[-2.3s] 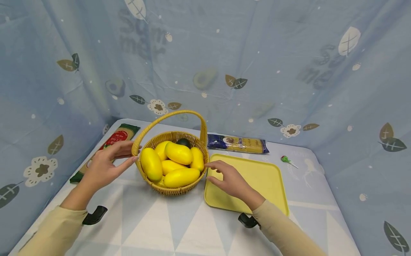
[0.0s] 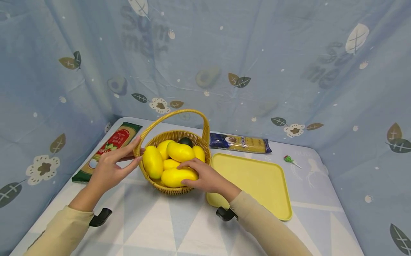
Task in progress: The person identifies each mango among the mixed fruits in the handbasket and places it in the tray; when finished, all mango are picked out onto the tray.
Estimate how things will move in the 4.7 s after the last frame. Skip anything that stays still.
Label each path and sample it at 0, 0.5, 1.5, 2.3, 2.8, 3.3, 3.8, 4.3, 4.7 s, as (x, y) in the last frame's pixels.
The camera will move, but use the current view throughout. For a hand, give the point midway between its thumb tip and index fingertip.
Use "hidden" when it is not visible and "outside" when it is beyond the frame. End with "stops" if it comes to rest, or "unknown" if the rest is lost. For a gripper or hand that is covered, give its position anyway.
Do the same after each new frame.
yellow mango: (179, 178) (188, 172) (231, 162) (226, 163) stops
right hand: (178, 176) (187, 172) (229, 161) (226, 163) (225, 166) (224, 164) (224, 161) (212, 156) (194, 153)

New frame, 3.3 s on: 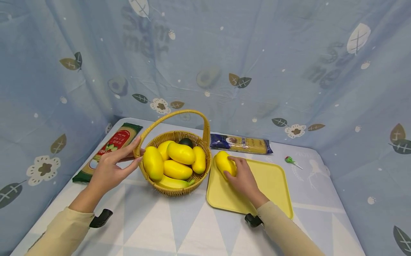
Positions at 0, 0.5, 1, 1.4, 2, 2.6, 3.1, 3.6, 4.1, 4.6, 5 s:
yellow mango: (181, 154) (181, 154) (181, 154) (181, 154) (180, 153) (181, 153) (191, 157) (217, 162) (245, 166) (254, 168) (254, 169)
right hand: (225, 165) (225, 162) (213, 157) (194, 153) (178, 155) (180, 155) (189, 160) (216, 165) (244, 168) (254, 170) (255, 170)

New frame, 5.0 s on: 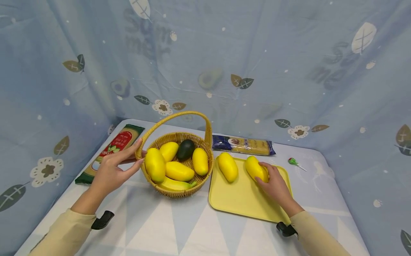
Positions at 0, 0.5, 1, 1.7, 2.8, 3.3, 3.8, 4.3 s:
right hand: (257, 171) (257, 170) (257, 168) (243, 167) (183, 166) (160, 164) (152, 161) (151, 161)

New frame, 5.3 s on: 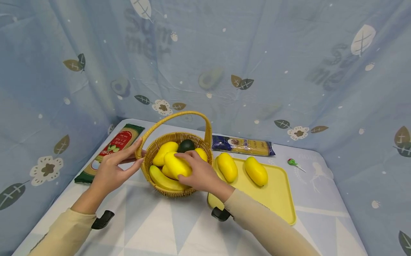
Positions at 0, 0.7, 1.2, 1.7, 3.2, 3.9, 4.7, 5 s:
yellow mango: (177, 166) (224, 169) (261, 171) (280, 175) (282, 178) stops
right hand: (174, 165) (220, 168) (260, 169) (278, 174) (273, 169) (236, 169) (186, 170) (177, 170)

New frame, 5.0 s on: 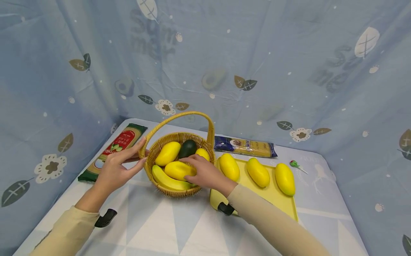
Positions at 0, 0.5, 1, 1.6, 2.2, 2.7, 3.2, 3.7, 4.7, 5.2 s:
yellow mango: (180, 171) (178, 170) (177, 170) (192, 168) (223, 178) (231, 191) (229, 194) stops
right hand: (180, 170) (175, 171) (176, 171) (190, 169) (221, 179) (229, 190) (226, 194) (225, 192) (203, 163) (190, 162)

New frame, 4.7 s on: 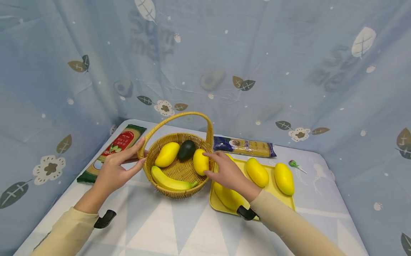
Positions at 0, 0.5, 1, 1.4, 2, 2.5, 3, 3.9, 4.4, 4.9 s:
yellow mango: (201, 162) (196, 160) (190, 164) (187, 170) (186, 171) (193, 165) (220, 168) (256, 194) (257, 198) (256, 198)
right hand: (202, 164) (189, 162) (191, 164) (188, 170) (186, 171) (193, 165) (219, 169) (255, 194) (256, 197) (257, 188)

